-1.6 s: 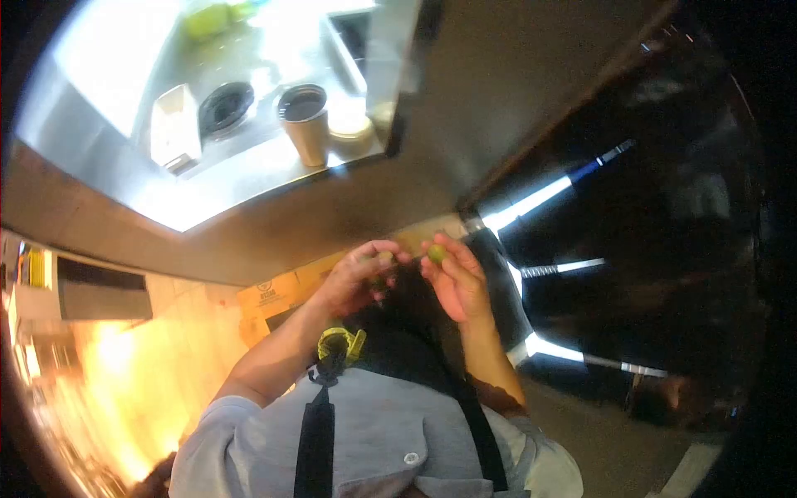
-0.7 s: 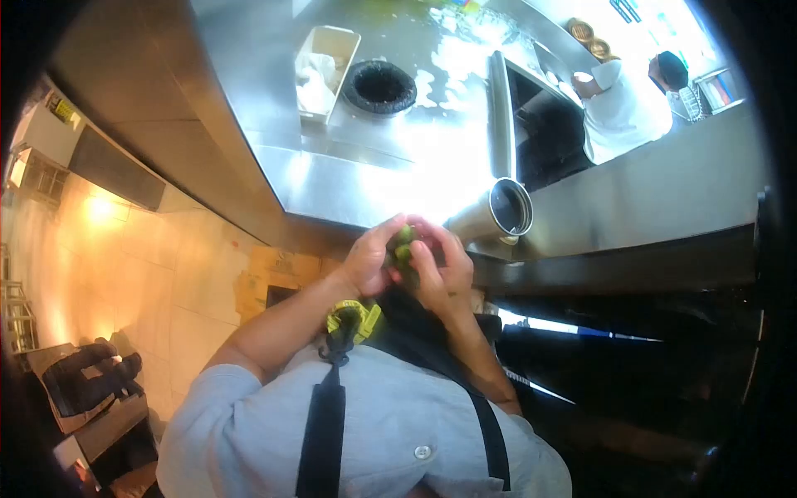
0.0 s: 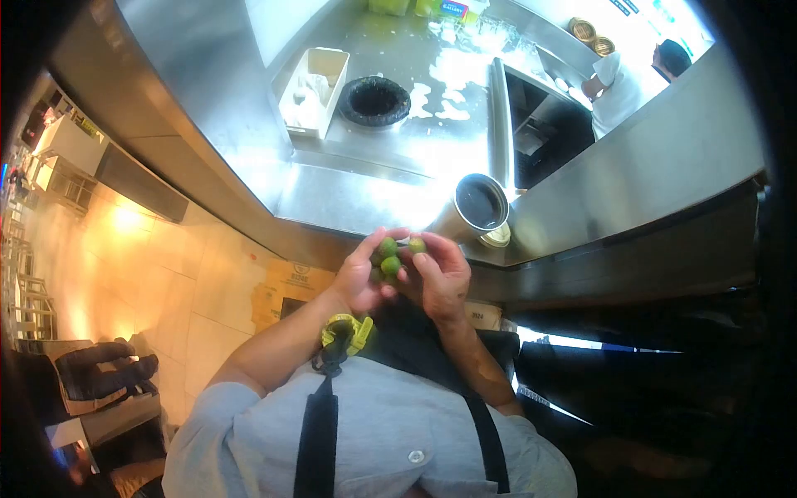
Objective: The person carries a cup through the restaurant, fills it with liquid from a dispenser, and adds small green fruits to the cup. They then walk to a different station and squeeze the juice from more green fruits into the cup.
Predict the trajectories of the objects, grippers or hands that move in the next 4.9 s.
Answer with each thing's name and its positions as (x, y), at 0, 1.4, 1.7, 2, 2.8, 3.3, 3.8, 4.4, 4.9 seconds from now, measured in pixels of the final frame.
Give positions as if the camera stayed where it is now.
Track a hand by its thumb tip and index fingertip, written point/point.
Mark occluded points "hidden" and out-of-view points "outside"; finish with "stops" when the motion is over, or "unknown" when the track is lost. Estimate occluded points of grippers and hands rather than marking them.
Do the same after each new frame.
handful of small green citrus fruits: (385, 259) hidden (339, 210) (344, 212) (358, 217) (395, 161) (471, 157) (494, 183) (489, 173)
small green citrus fruit: (417, 245) (481, 186) hidden hidden hidden hidden hidden hidden hidden
small green citrus fruit: hidden hidden hidden hidden (386, 179) (453, 165) (501, 167) (510, 181) (502, 183)
right hand: (420, 255)/(421, 234) (478, 186)/(500, 193) (474, 182)/(500, 194) (475, 144)/(493, 157) (393, 180)/(390, 163) (457, 173)/(455, 150) (509, 168)/(499, 153) (513, 183)/(503, 172) (504, 187)/(500, 178)

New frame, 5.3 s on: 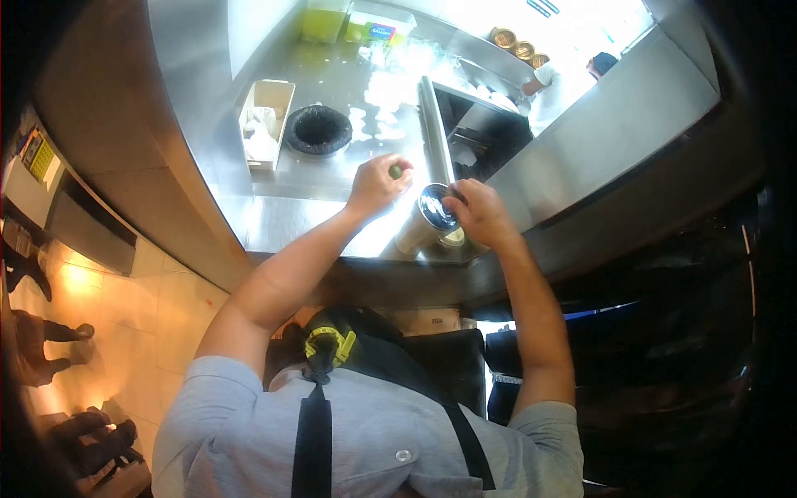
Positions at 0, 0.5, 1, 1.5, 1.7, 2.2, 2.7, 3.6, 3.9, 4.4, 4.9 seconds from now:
handful of small green citrus fruits: (396, 171) (331, 188) (330, 188) (329, 189) (321, 183) (317, 179) (319, 179) hidden hidden (311, 179) (315, 180)
small green citrus fruit: (451, 195) (451, 195) (452, 194) (452, 193) (453, 191) hidden hidden hidden (475, 206) (454, 194) (414, 154)
left hand: (410, 173)/(408, 166) (339, 183)/(336, 181) (338, 182)/(335, 180) (337, 183)/(334, 181) (330, 178)/(328, 176) (323, 174)/(320, 173) (325, 172)/(324, 172) (314, 178)/(313, 177) (320, 173)/(319, 172) stops
right hand: (448, 201)/(454, 192) (436, 192)/(460, 196) (436, 191)/(454, 195) (455, 201)/(450, 184) (453, 199)/(457, 191) (441, 185)/(458, 191) (451, 191)/(466, 203) (465, 184)/(463, 181) (473, 205)/(471, 186) (449, 191)/(463, 192) (444, 191)/(461, 203)

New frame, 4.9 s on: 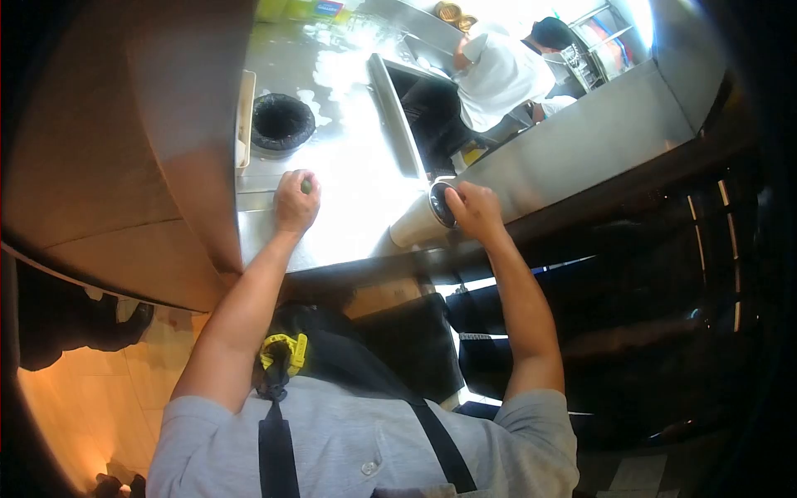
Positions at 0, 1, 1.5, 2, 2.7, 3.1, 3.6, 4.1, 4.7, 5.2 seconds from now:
small green citrus fruit: (425, 160) (341, 85) hidden hidden hidden hidden hidden hidden hidden hidden
small green citrus fruit: hidden hidden (315, 184) (338, 175) (352, 175) (446, 166) hidden hidden hidden hidden
right hand: (448, 191)/(460, 201) (376, 75)/(394, 81) (313, 191)/(313, 172) (350, 173)/(339, 164) (363, 178)/(349, 158) (445, 175)/(440, 154) (452, 195)/(459, 191) (445, 188)/(460, 198) (451, 188)/(454, 193) (507, 127)/(499, 150)

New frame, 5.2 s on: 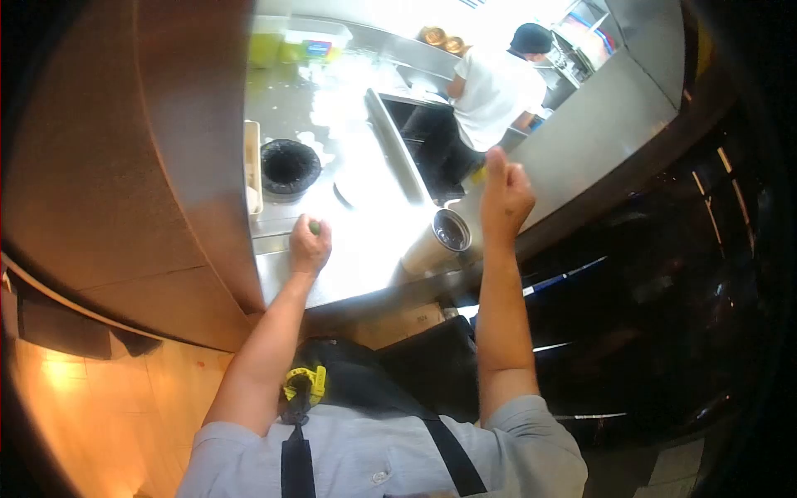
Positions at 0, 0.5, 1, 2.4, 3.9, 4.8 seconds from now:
small green citrus fruit: hidden (318, 224) (334, 211) hidden hidden hidden
left hand: (325, 218)/(315, 226) (328, 221)/(313, 204) (328, 221)/(306, 203) stops
right hand: (490, 151)/(488, 173) (321, 233)/(313, 218) (344, 210)/(334, 198) (451, 222)/(466, 225) (328, 203)/(335, 204) (418, 183)/(414, 161)

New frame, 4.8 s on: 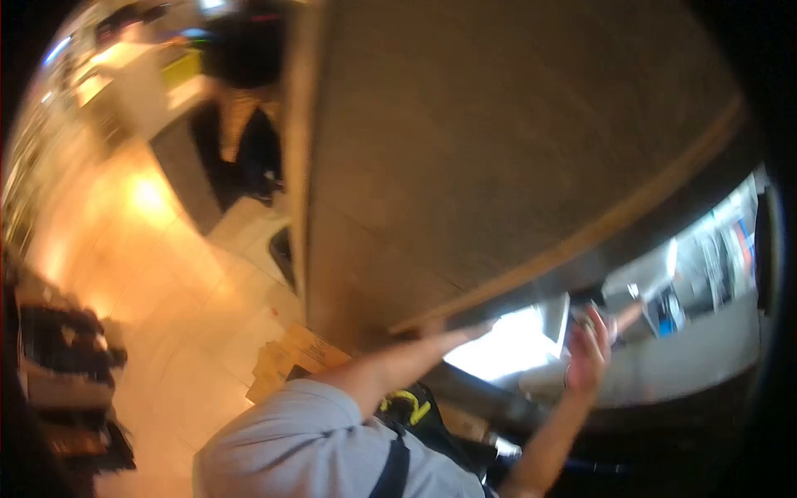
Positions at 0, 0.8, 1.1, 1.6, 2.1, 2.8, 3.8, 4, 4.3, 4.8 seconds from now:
small green citrus fruit: (585, 324) (599, 353) (603, 362) (592, 366) (580, 370) (589, 364) hidden hidden hidden (589, 372)
left hand: (494, 308)/(491, 282) (497, 304)/(496, 283) (498, 303)/(498, 283) (491, 307)/(493, 288) (495, 309)/(494, 283) (491, 308)/(493, 301) (494, 302)/(496, 294) stops
right hand: (587, 328)/(591, 309) (607, 357)/(611, 350) (606, 366)/(611, 351) (595, 378)/(600, 366) (580, 371)/(582, 371) (589, 371)/(592, 358) (576, 366)/(584, 374) (575, 365)/(582, 377) (581, 363)/(589, 374) (590, 374)/(589, 365)

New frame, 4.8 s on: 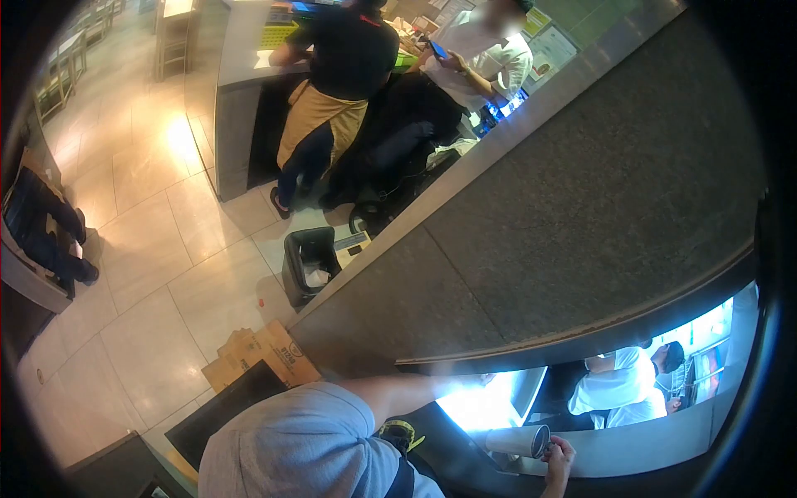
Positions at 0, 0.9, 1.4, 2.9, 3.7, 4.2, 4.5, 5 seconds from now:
small green citrus fruit: hidden hidden hidden hidden (520, 375) (550, 394) (556, 403) (559, 432)
right hand: (551, 446)/(552, 439) (544, 441)/(547, 446) (545, 437)/(549, 446) (612, 372)/(607, 375) (529, 377)/(525, 367) (550, 401)/(556, 388) (555, 409)/(563, 395) (556, 436)/(561, 425)

